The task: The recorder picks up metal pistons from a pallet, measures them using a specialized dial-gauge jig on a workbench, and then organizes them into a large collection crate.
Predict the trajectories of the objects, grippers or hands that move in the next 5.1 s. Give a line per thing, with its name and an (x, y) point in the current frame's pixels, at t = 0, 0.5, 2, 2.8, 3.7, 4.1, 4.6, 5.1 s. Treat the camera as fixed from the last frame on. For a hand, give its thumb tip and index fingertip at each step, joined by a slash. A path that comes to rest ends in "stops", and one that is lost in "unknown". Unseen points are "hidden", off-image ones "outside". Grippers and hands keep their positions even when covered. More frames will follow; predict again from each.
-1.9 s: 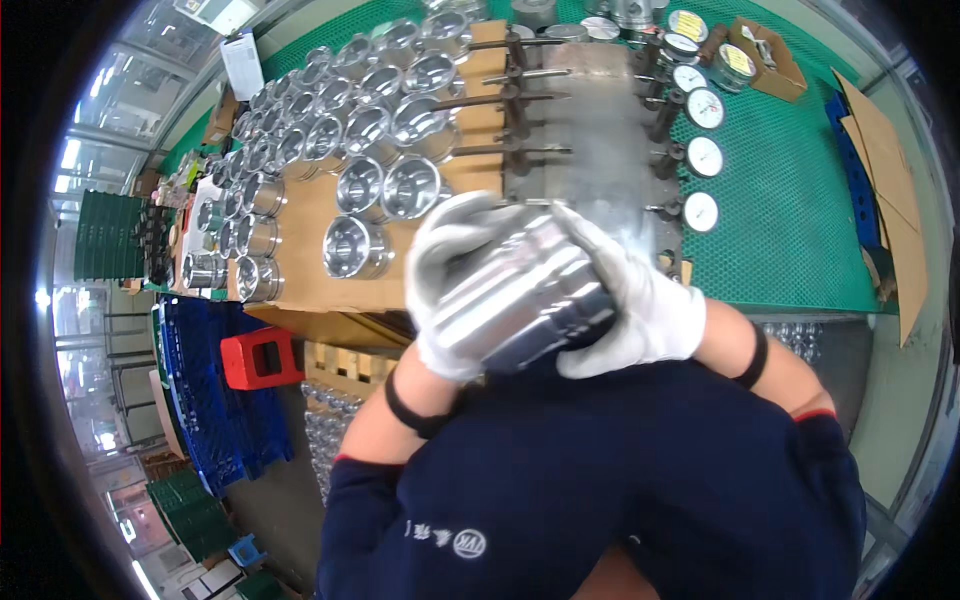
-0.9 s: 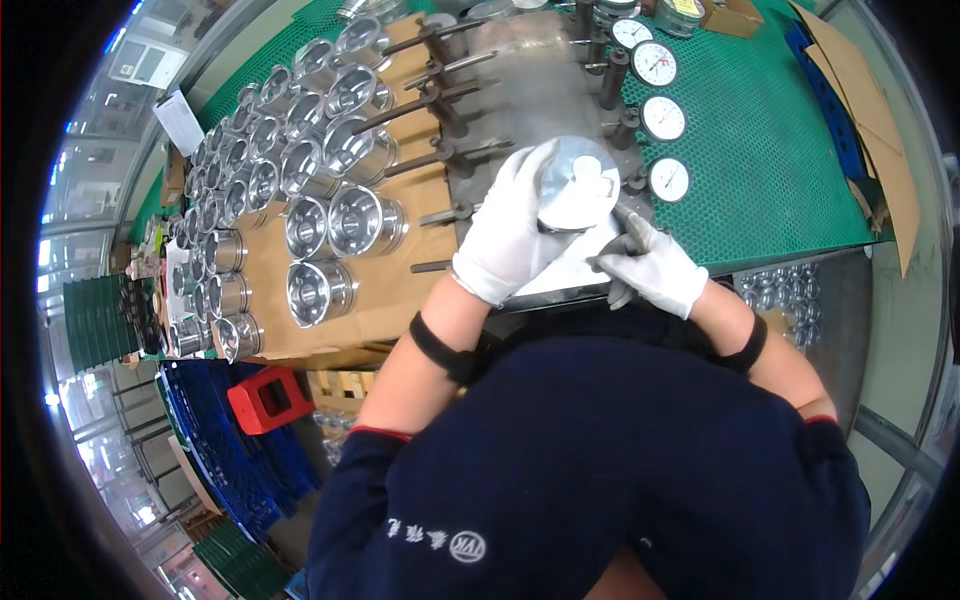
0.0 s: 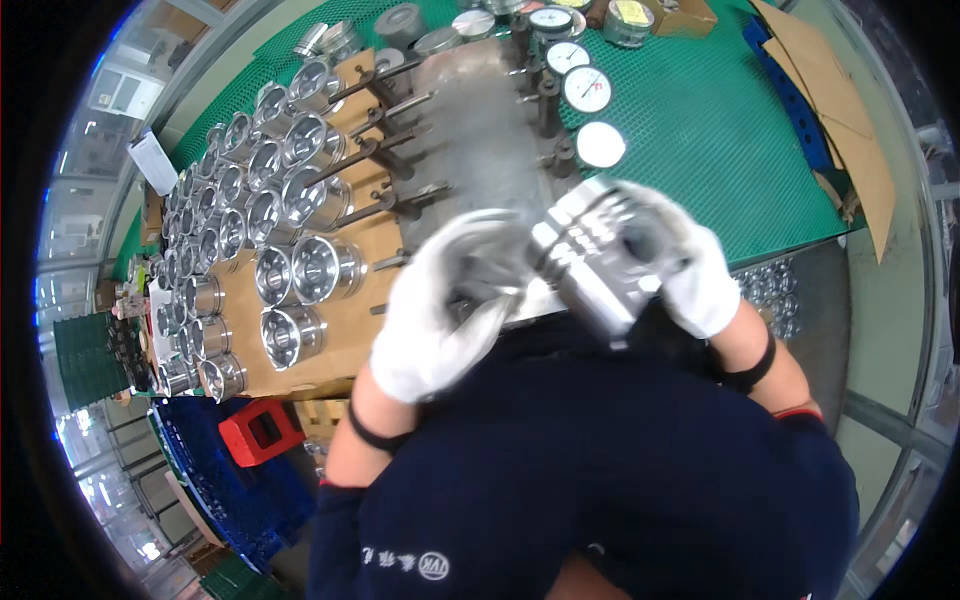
machined silver piston: (603, 258) (629, 86) (614, 69) stops
machined silver piston: (293, 334) (288, 326) (514, 225) (514, 218) (654, 77) stops
machined silver piston: (326, 270) (326, 270) (326, 270) (326, 270) (323, 294) (355, 298) (496, 267) (507, 224)
left hand: (497, 296)/(501, 226) (307, 324)/(282, 314) (529, 264)/(492, 182) (523, 254)/(490, 178) (328, 280)/(316, 293) (311, 322)/(330, 290) (500, 301)/(475, 221) (532, 265)/(490, 179)
right hand: (630, 244)/(626, 181) (627, 89)/(618, 94) (556, 300)/(562, 244) (554, 294)/(564, 237) (674, 81)/(664, 88) (617, 173)/(594, 117) (530, 290)/(494, 211) (553, 292)/(564, 229)

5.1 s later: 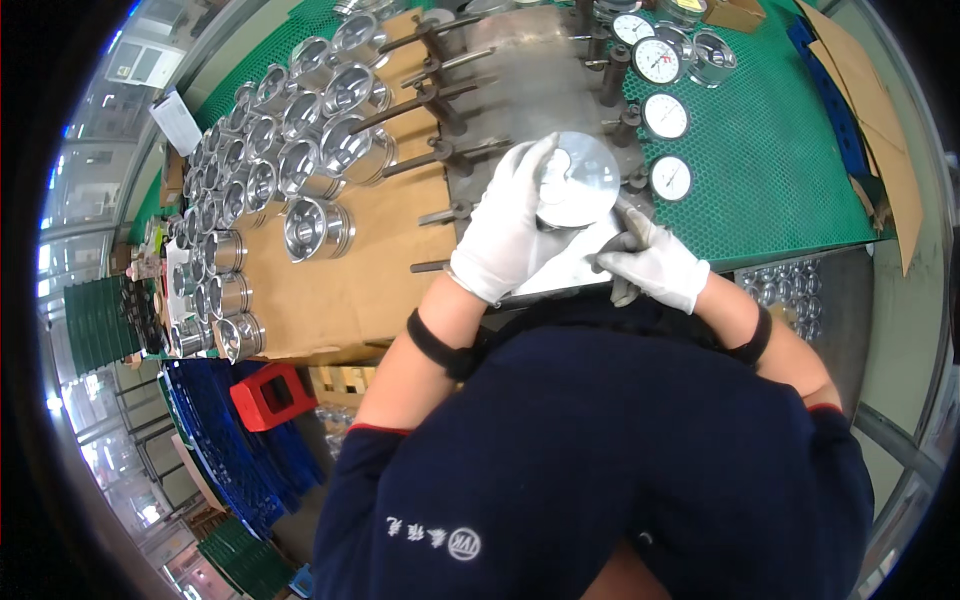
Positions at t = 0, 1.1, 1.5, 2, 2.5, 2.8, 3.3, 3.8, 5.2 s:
machined silver piston: (574, 181) (789, 104) (780, 94) (765, 80) (745, 62) stops
machined silver piston: (317, 229) (317, 229) (317, 229) (311, 241) (449, 279) (575, 239) (578, 179) (580, 176) (780, 77)
left hand: (586, 232)/(551, 139) (456, 184)/(400, 137) (349, 282)/(309, 265) (331, 249)/(323, 244) (425, 272)/(442, 234) (531, 256)/(515, 189) (587, 231)/(553, 144) (585, 228)/(549, 138) (437, 291)/(427, 266)
right hand: (604, 262)/(614, 200) (780, 126)/(776, 109) (689, 20)/(682, 9) (737, 50)/(729, 35) (591, 291)/(572, 166) (588, 263)/(576, 160) (603, 266)/(610, 208) (600, 265)/(609, 202) (763, 107)/(767, 97)

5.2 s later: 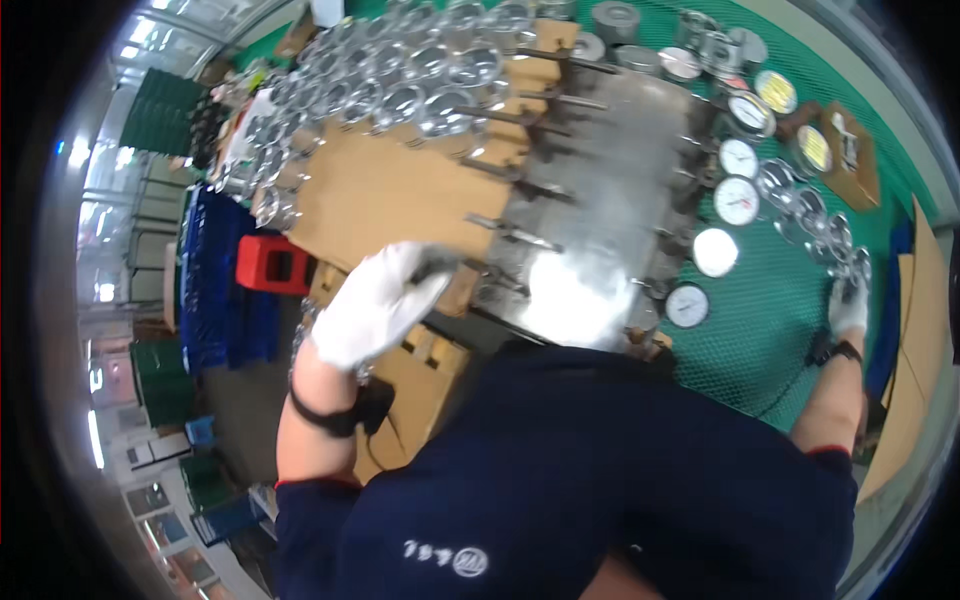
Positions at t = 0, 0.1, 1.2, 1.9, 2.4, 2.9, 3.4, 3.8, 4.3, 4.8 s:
machined silver piston: (362, 103) (362, 103) (370, 143) (369, 276) (543, 324) (583, 281) (602, 263) (603, 261) (688, 328) (846, 316)
machined silver piston: hidden (318, 106) (318, 144) (355, 224) stops
machined silver piston: hidden (376, 66) (378, 97) (418, 183) stops
machined silver piston: hidden (342, 69) (334, 102) (368, 166) stops
left hand: (444, 278)/(449, 254) (409, 219)/(405, 196) (369, 122)/(373, 106) (390, 236)/(393, 197) (518, 316)/(561, 263) (575, 310)/(599, 233) (593, 299)/(609, 212) (593, 295)/(607, 209) (536, 264)/(565, 201) (371, 218)/(355, 201)
right hand: (830, 283)/(840, 276) (832, 303)/(853, 291) (788, 420)/(792, 399) (809, 231)/(802, 205) (588, 335)/(614, 257) (599, 338)/(645, 274) (591, 337)/(634, 293) (590, 334)/(639, 288) (718, 337)/(733, 291) (841, 324)/(838, 319)

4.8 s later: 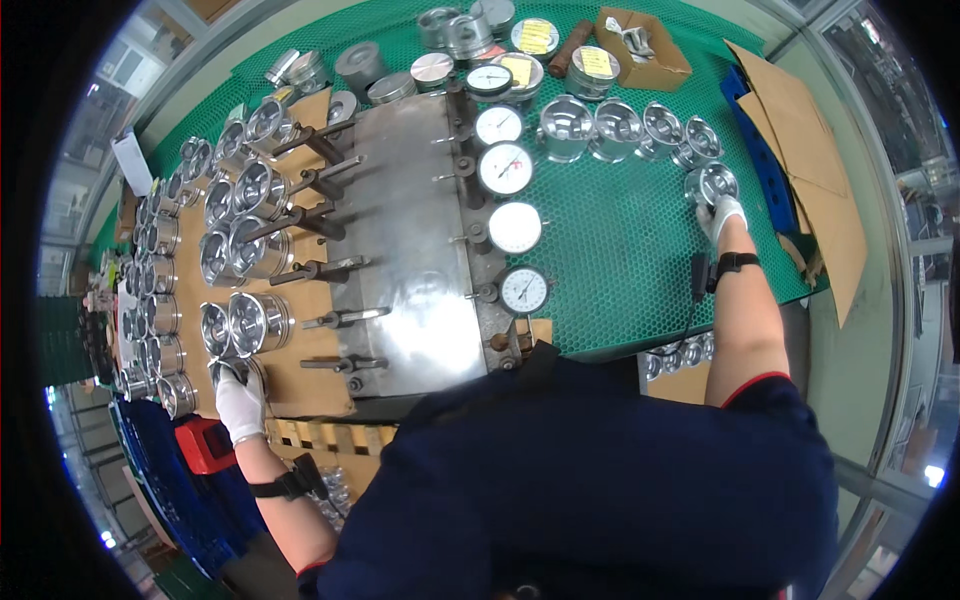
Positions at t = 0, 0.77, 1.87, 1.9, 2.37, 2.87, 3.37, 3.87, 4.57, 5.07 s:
machined silver piston: (238, 376) (253, 399) (421, 304) (422, 303) (419, 302) (524, 315) (686, 176) (648, 192) stops
machined silver piston: (258, 322) (258, 322) (258, 322) (258, 322) (258, 322) (258, 322) (267, 330) (314, 369) (418, 314) (417, 302)
left hand: (248, 370)/(230, 362) (235, 381)/(243, 382) (442, 342)/(405, 265) (442, 342)/(404, 264) (438, 334)/(399, 257) (343, 326)/(331, 288) (265, 322)/(253, 331) (272, 383)/(302, 335) (435, 345)/(402, 272) (434, 332)/(398, 260)
right hand: (714, 196)/(709, 193) (687, 193)/(683, 177) (461, 368)/(480, 302) (461, 368)/(482, 302) (456, 368)/(482, 302) (569, 306)/(554, 256) (689, 178)/(682, 186) (439, 364)/(412, 260) (467, 372)/(478, 308) (459, 369)/(477, 300)

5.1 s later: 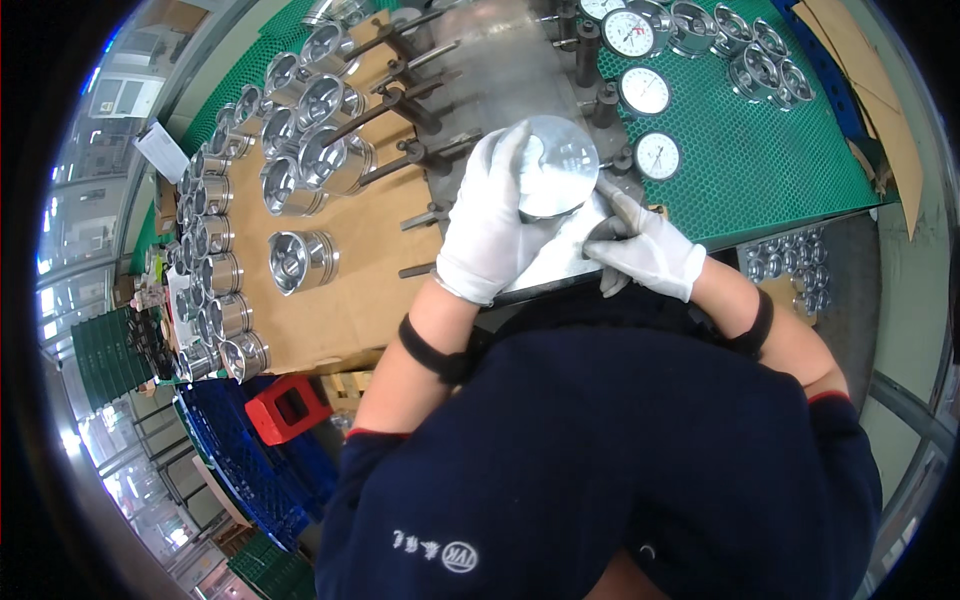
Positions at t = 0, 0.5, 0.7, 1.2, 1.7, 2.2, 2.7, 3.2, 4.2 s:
machined silver piston: (554, 168) (631, 219) (740, 87) (712, 71) stops
machined silver piston: (303, 261) (303, 261) (303, 261) (306, 296) (540, 233) (553, 195) (556, 172) (564, 207) (672, 73)
machined silver piston: (334, 159) (334, 159) (334, 159) (334, 159) (334, 159) (334, 159) (334, 159) (334, 159) (340, 197)
machined silver piston: (327, 105) (327, 105) (327, 105) (327, 105) (327, 105) (327, 105) (327, 105) (327, 105) (325, 140)
machined silver piston: (282, 133) (282, 133) (282, 133) (282, 133) (282, 133) (282, 133) (282, 133) (282, 133) (276, 157)
left hand: (561, 212)/(527, 124) (498, 220)/(486, 163) (284, 215)/(265, 211) (292, 287)/(298, 283) (491, 266)/(514, 238) (560, 238)/(523, 151) (573, 221)/(525, 130) (557, 221)/(532, 152) (320, 183)/(305, 168)
right hand: (593, 251)/(597, 182) (676, 203)/(650, 145) (758, 112)/(747, 102) (729, 71)/(731, 76) (568, 289)/(549, 150) (591, 243)/(583, 160) (594, 249)/(603, 187) (609, 243)/(605, 161) (674, 82)/(665, 87)

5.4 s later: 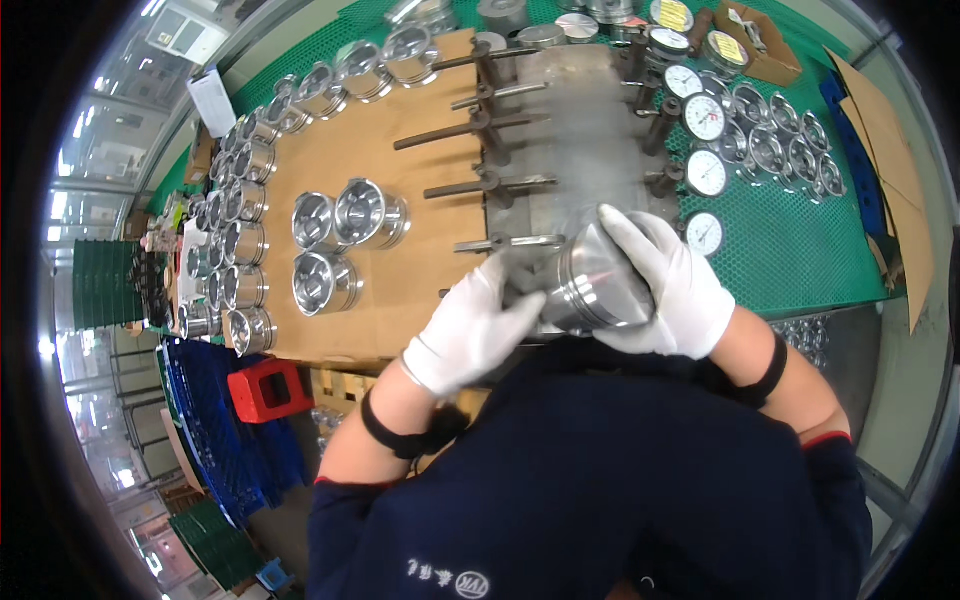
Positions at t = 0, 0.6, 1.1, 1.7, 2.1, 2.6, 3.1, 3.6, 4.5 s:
machined silver piston: (597, 280) (620, 240) (619, 228) (711, 278) (841, 235) (842, 222) stops
machined silver piston: (326, 282) (326, 282) (326, 282) (326, 282) (320, 277) (383, 299) (607, 283) (616, 241) (619, 261)
left hand: (550, 301)/(547, 264) (608, 284)/(599, 189) (605, 272)/(598, 177) (581, 286)/(597, 218) (334, 289)/(306, 277) (355, 296)/(355, 287) (562, 297)/(559, 238) (615, 282)/(597, 187) (603, 278)/(596, 222)
right hand: (604, 328)/(608, 205) (629, 316)/(641, 259) (626, 310)/(642, 250) (724, 272)/(711, 235) (835, 241)/(829, 240) (823, 203)/(826, 193) (617, 328)/(614, 214) (639, 313)/(643, 258) (645, 303)/(662, 234)

